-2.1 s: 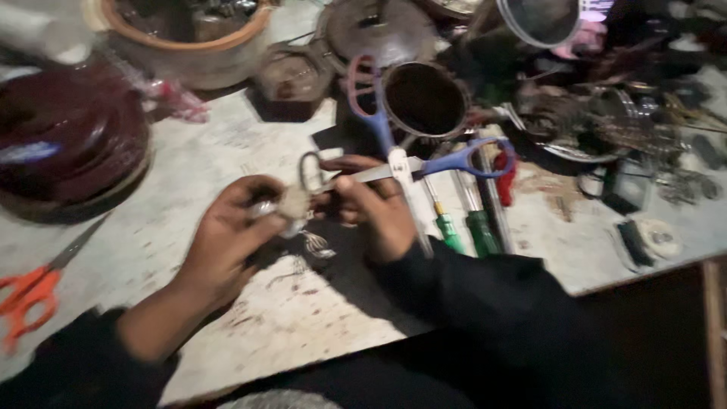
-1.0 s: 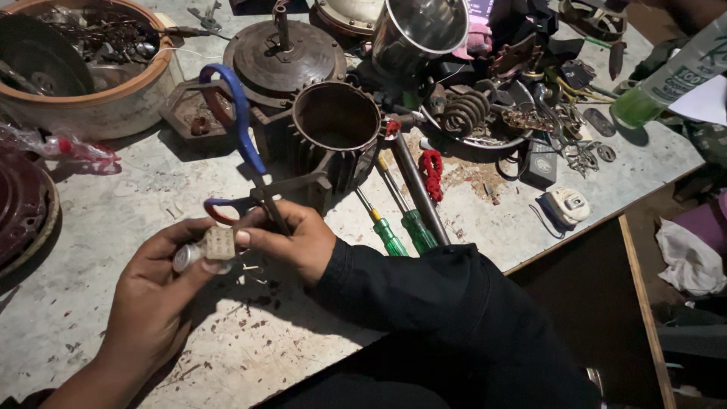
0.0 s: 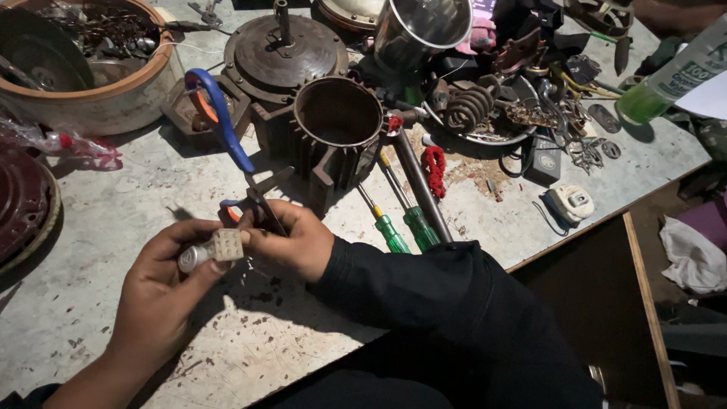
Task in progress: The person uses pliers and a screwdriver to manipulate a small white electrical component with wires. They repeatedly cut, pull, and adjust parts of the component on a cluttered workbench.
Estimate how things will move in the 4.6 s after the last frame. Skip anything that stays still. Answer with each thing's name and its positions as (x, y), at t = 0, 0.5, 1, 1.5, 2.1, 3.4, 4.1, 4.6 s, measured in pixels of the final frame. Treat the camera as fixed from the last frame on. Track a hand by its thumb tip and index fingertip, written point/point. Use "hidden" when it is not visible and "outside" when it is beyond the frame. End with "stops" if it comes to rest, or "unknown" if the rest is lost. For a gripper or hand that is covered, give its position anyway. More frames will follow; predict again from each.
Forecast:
large blue-handled scissors: (253, 191) (247, 195) (328, 165) (331, 186) (327, 183) (310, 236) (323, 167) (321, 177)
white connector block with capacitor and wires: (215, 250) (218, 257) (215, 253) (217, 248) (204, 236) (201, 295) (206, 246) (206, 247)
left hand: (219, 262)/(218, 228) (201, 252)/(210, 224) (200, 241)/(217, 218) (210, 246)/(218, 215) (208, 252)/(208, 215) (192, 270)/(229, 264) (201, 259)/(210, 228) (206, 258)/(206, 228)
right hand: (246, 237)/(243, 234) (247, 239)/(244, 220) (328, 186)/(287, 191) (286, 194)/(266, 188) (277, 205)/(262, 197) (315, 257)/(257, 259) (280, 194)/(268, 192) (274, 205)/(261, 200)

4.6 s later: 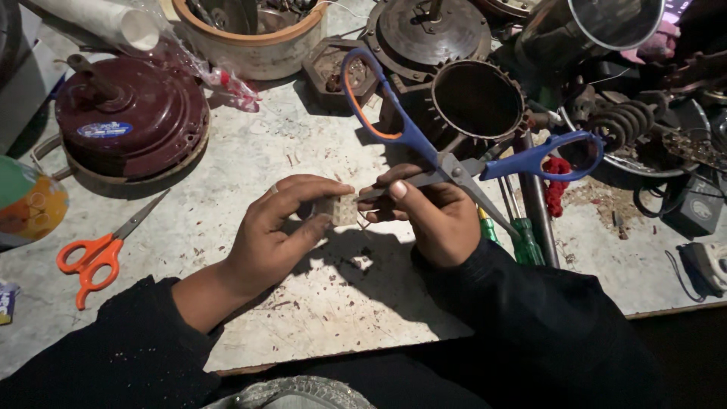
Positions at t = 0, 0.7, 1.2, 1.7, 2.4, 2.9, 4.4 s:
large blue-handled scissors: (457, 172) (431, 199) (435, 164) (432, 194) (407, 175) (384, 177) (386, 177)
white connector block with capacitor and wires: (333, 210) (316, 223) (330, 205) (316, 214) (335, 225) (334, 227) (328, 224)
left hand: (329, 220)/(339, 192) (308, 208)/(327, 200) (310, 245)/(329, 194) (302, 197)/(334, 209) (318, 250)/(339, 217) (311, 248)/(336, 211) (322, 247)/(335, 203)
right hand: (403, 188)/(388, 178) (396, 222)/(375, 199) (392, 185)/(377, 174) (387, 220)/(375, 210) (374, 197)/(352, 190) (360, 207)/(343, 201) (358, 210)/(345, 200)

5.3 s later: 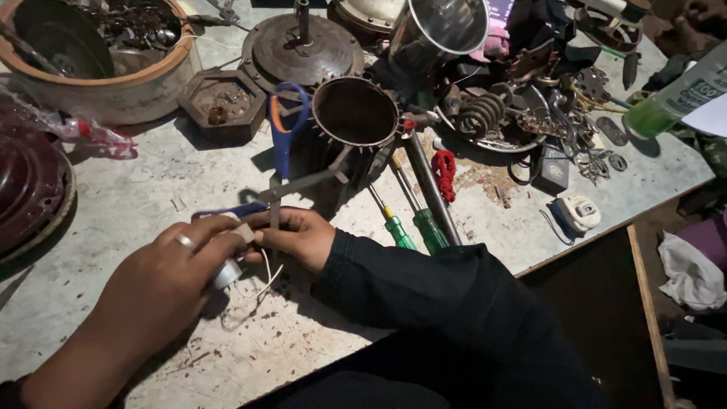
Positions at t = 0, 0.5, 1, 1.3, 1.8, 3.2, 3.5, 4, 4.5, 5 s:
large blue-handled scissors: (276, 193) (275, 190) (308, 167) (339, 176) (341, 181) (332, 203) (325, 199) (335, 276) (333, 176) (329, 178)
white connector block with capacitor and wires: (233, 257) (209, 239) (185, 221) (181, 217) (183, 222) (200, 236) (209, 246) (217, 277) (206, 232) (200, 225)
left hand: (218, 283)/(237, 238) (229, 252)/(215, 225) (203, 230)/(196, 197) (200, 230)/(193, 192) (208, 234)/(201, 199) (216, 247)/(218, 212) (222, 257)/(224, 227) (224, 265)/(249, 276) (230, 245)/(229, 210) (222, 236)/(216, 197)
right hand: (261, 235)/(245, 227) (259, 231)/(240, 222) (277, 197)/(258, 191) (294, 187)/(273, 188) (286, 202)/(277, 192) (278, 223)/(265, 221) (278, 234)/(265, 227) (287, 291)/(251, 273) (284, 198)/(269, 199) (281, 198)/(269, 199)

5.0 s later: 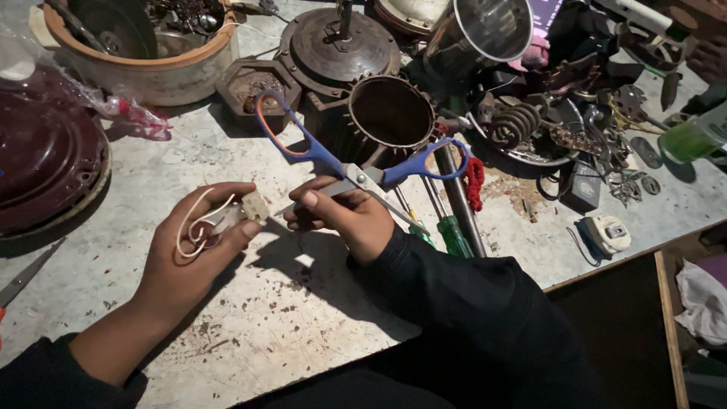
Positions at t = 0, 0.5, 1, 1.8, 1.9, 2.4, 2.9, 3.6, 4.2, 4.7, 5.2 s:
large blue-handled scissors: (361, 180) (365, 184) (371, 190) (360, 200) (360, 200) (354, 200) (355, 231) (355, 183) (342, 216) (355, 188) (355, 189)
white connector block with capacitor and wires: (233, 217) (227, 225) (228, 224) (235, 231) (235, 233) (236, 242) (233, 254) (244, 226) (231, 249) (248, 230) (233, 214)
left hand: (253, 230)/(250, 190) (252, 239)/(246, 201) (249, 239)/(249, 201) (252, 245)/(251, 211) (251, 245)/(252, 216) (248, 250)/(257, 233) (237, 238)/(264, 239) (249, 231)/(251, 204) (232, 206)/(255, 240) (248, 241)/(249, 217) (248, 224)/(251, 202)
right hand: (313, 197)/(299, 196) (314, 200)/(300, 199) (315, 208)/(300, 209) (306, 224)/(293, 216) (305, 226)/(290, 217) (307, 230)/(288, 223) (312, 255)/(287, 233) (307, 202)/(291, 204) (299, 238)/(287, 224) (305, 205)/(293, 193) (313, 200)/(304, 185)

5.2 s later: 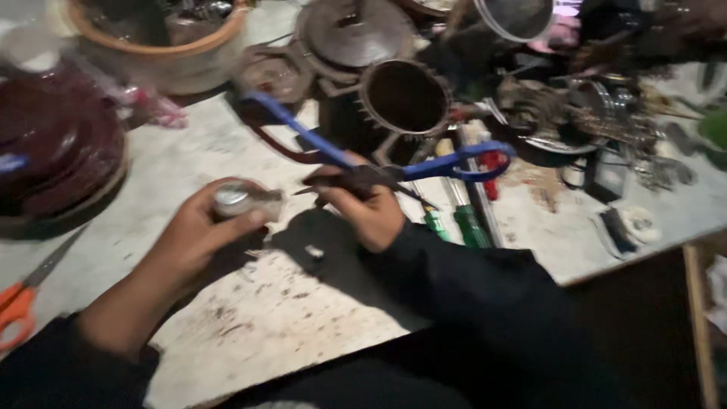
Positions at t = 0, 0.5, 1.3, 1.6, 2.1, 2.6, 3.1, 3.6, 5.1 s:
large blue-handled scissors: (369, 177) (352, 179) (373, 166) (385, 164) (380, 169) (386, 172) (376, 177) (372, 180) (364, 176)
white connector block with capacitor and wires: (247, 202) (247, 203) (237, 197) (241, 205) (240, 204) (236, 189) (249, 206) (252, 211) (256, 237)
left hand: (262, 213)/(265, 190) (246, 207)/(259, 183) (239, 198)/(244, 173) (241, 200)/(243, 182) (236, 190)/(241, 181) (252, 203)/(248, 169) (268, 228)/(261, 187) (269, 231)/(266, 194) (257, 216)/(279, 231)
right hand: (327, 189)/(317, 173) (325, 196)/(306, 182) (350, 160)/(308, 153) (356, 152)/(308, 160) (317, 188)/(304, 173) (326, 190)/(318, 175) (311, 196)/(305, 186) (307, 198)/(301, 194) (310, 207)/(301, 197)

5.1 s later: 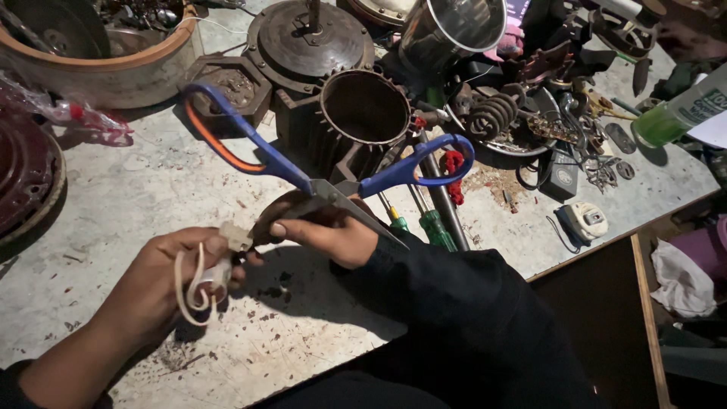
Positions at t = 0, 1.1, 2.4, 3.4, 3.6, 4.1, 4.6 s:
large blue-handled scissors: (331, 193) (347, 202) (351, 176) (358, 190) (356, 186) (346, 191) (346, 186)
white connector block with capacitor and wires: (220, 261) (221, 304) (219, 224) (226, 238) (223, 240) (232, 227) (247, 228)
left hand: (220, 240)/(245, 253) (214, 280)/(264, 286) (228, 233)/(228, 198) (234, 244)/(220, 215) (233, 244)/(217, 223) (242, 250)/(227, 216) (250, 254)/(250, 210)
right hand: (277, 228)/(267, 218) (290, 258)/(277, 249) (292, 207)/(289, 196) (299, 212)/(286, 195) (295, 204)/(286, 196) (289, 219)/(278, 206) (293, 211)/(283, 200)

